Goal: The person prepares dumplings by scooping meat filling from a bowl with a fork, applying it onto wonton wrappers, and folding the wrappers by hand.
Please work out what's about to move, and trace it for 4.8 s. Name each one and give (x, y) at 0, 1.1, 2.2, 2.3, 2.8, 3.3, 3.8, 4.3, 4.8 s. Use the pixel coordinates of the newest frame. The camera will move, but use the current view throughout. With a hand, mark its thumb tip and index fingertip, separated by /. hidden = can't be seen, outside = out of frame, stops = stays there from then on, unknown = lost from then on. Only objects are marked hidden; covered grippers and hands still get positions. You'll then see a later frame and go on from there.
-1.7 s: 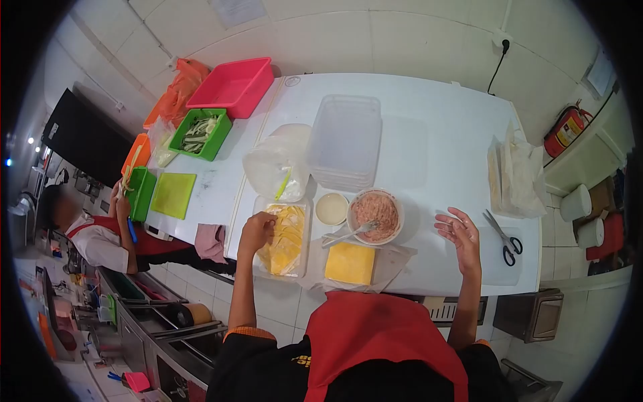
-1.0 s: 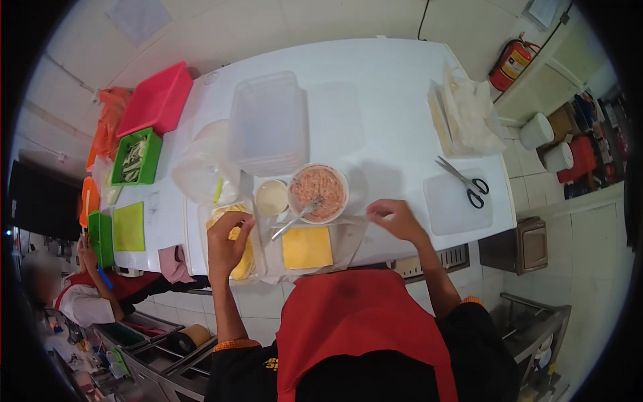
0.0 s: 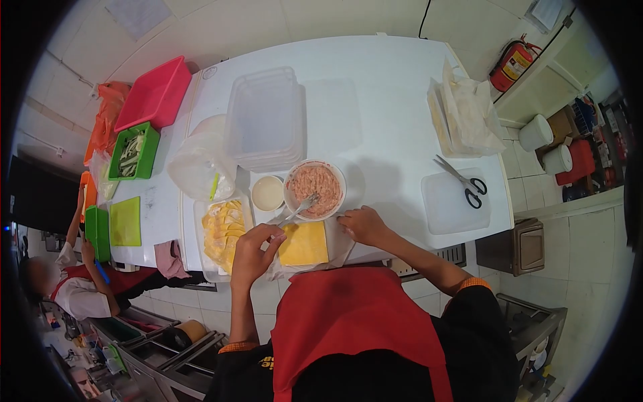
right hand: (348, 231)/(346, 227) (350, 232)/(349, 231) (335, 197)/(335, 197) (329, 189)/(329, 188) (340, 203)/(335, 196) (347, 216)/(346, 213) (343, 245)/(339, 238) (328, 246)/(328, 233) (339, 236)/(335, 223)

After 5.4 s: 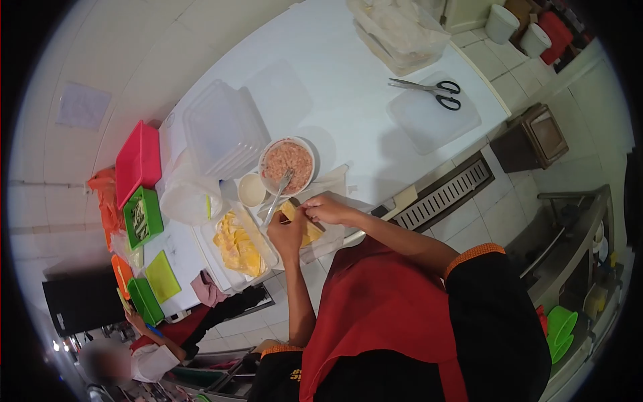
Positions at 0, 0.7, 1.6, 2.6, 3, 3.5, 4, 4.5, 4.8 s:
stack of yellow wonton wrappers: (299, 225) (256, 261) (286, 200) (345, 156) (351, 156) (343, 167) (344, 169) (335, 153) (316, 146)
metal fork: (278, 195) (278, 195) hidden (262, 186) (271, 162) (266, 165) (287, 182) (270, 160) (286, 144)
left hand: (298, 209)/(290, 216) (247, 260)/(245, 259) (265, 202)/(268, 188) (259, 199)/(260, 195) (263, 170)/(263, 164) (252, 177)/(261, 166) (272, 191)/(279, 183) (257, 175)/(259, 162) (271, 165)/(275, 149)
right hand: (305, 214)/(297, 212) (299, 223)/(295, 207) (301, 181)/(278, 185) (365, 136)/(340, 136) (365, 138)/(345, 139) (356, 151)/(337, 152) (358, 151)/(338, 152) (353, 145)/(331, 142) (334, 138)/(312, 132)

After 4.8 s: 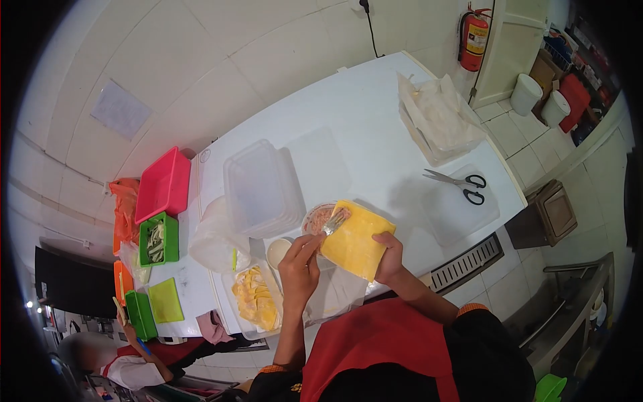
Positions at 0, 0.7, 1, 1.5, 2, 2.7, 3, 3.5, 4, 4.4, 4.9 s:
stack of yellow wonton wrappers: (358, 239) (356, 238) (354, 243) (351, 234) (347, 236) (334, 251) (345, 238) (384, 219) (384, 233) (381, 249) (375, 252)
metal fork: (328, 228) (318, 233) (322, 237) (323, 228) (287, 251) (322, 250) (252, 320) (246, 297) (261, 267) (298, 249) (303, 252)
single yellow wonton wrapper: hidden hidden hidden hidden (345, 232) (331, 250) (275, 285) (253, 310) stops
left hand: (314, 249)/(321, 237) (301, 256)/(303, 244) (314, 245)/(316, 237) (312, 242)/(311, 234) (288, 262)/(279, 255) (318, 248)/(310, 239) (260, 301)/(251, 291) (248, 313)/(245, 305) (256, 282)/(256, 273) (287, 262)/(296, 253) (291, 262)/(300, 253)
right hand: (375, 235)/(354, 223) (377, 236)/(354, 221) (370, 241)/(347, 226) (358, 221)/(341, 215) (348, 227)/(337, 221) (346, 230)/(323, 232) (373, 214)/(344, 215) (424, 197)/(369, 185) (410, 214)/(378, 208) (396, 233)/(377, 231) (386, 237)/(370, 235)

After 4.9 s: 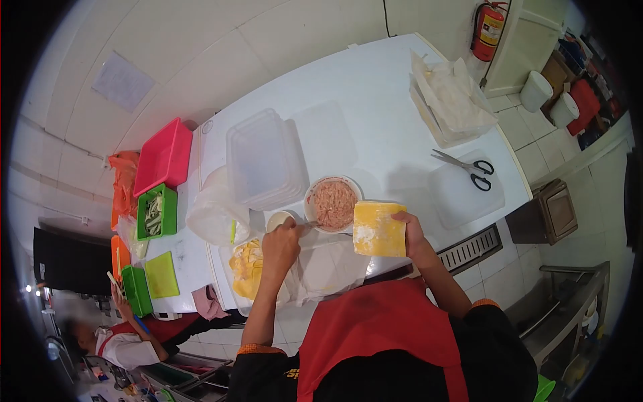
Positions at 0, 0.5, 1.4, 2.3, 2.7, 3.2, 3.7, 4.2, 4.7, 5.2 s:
stack of yellow wonton wrappers: (380, 229) (382, 231) (372, 213) (392, 211) (395, 214) (374, 211) (365, 218) (363, 215) (351, 213) (338, 225)
metal fork: (305, 225) (310, 223) (348, 194) (320, 229) (325, 229) (346, 203) (333, 203) (331, 202) (324, 220) (329, 233)
single yellow wonton wrapper: hidden hidden hidden hidden hidden hidden hidden hidden (351, 211) (336, 224)
left hand: (292, 235)/(302, 226) (295, 233)/(305, 226) (330, 218)/(337, 207) (301, 241)/(312, 233) (307, 236)/(314, 230) (328, 230)/(339, 213) (314, 222)/(319, 211) (315, 217)/(316, 211) (313, 232)/(315, 226) (319, 231)/(316, 215)
right hand: (392, 214)/(375, 212) (394, 217)/(376, 214) (390, 204)/(365, 193) (414, 200)/(394, 191) (417, 205)/(396, 194) (398, 203)/(373, 190) (382, 217)/(356, 202) (374, 205)/(350, 198) (343, 208)/(338, 194) (347, 220)/(325, 214)

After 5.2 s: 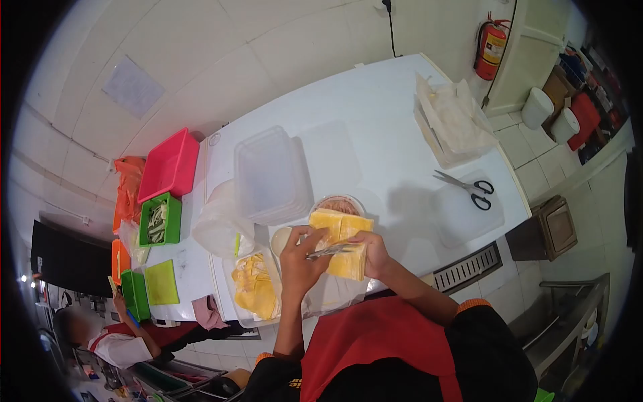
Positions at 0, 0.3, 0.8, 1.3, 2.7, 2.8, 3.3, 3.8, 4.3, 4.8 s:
stack of yellow wonton wrappers: (342, 242) (342, 246) (338, 250) (338, 250) (391, 214) (402, 212) (388, 223) (393, 227) (350, 229) (345, 235)
metal fork: (334, 250) (317, 240) (313, 241) (306, 245) (249, 295) (224, 311) (241, 291) (243, 289) (325, 257) (381, 252)
single yellow wonton wrapper: (340, 241) (341, 246) (337, 251) (336, 251) (259, 275) (237, 295) (259, 297) stops
left hand: (324, 248)/(321, 232) (329, 241)/(322, 229) (326, 242)/(319, 232) (317, 245)/(310, 234) (241, 293)/(241, 276) (225, 314)/(226, 295) (249, 297)/(245, 293) (247, 298)/(238, 295) (331, 255)/(319, 249) (379, 260)/(367, 252)
right hand: (350, 238)/(330, 231) (349, 245)/(329, 235) (342, 250)/(326, 243) (344, 246)/(326, 242) (406, 196)/(384, 188) (423, 189)/(395, 180) (411, 196)/(378, 188) (412, 200)/(379, 194) (387, 205)/(344, 203) (386, 226)/(348, 227)

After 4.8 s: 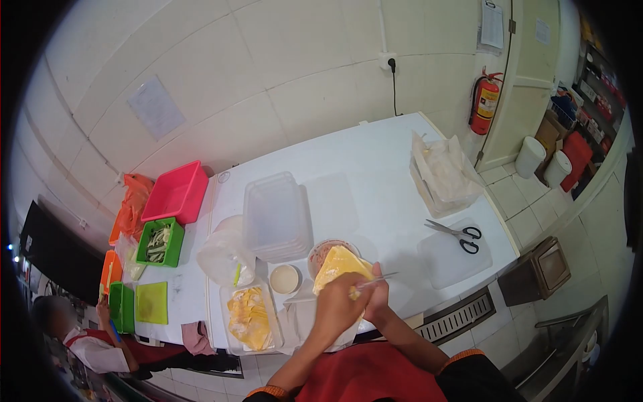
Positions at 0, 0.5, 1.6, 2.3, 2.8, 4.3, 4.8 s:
stack of yellow wonton wrappers: (342, 269) (387, 302) (397, 288) (396, 270) (392, 274) (377, 267) (370, 276)
metal fork: (374, 280) (301, 294) (319, 277) (328, 284) (331, 286) (348, 259) (344, 265)
left hand: (372, 287)/(362, 281) (293, 309)/(295, 299) (305, 287)/(313, 282) (316, 289)/(321, 285) (319, 291)/(322, 287) (326, 279)/(330, 269) (329, 275)/(330, 269)
right hand: (379, 263)/(345, 263) (418, 288)/(387, 283) (418, 276)/(399, 272) (416, 258)/(393, 257) (410, 261)/(389, 261) (396, 254)/(372, 251) (380, 267)/(358, 265)

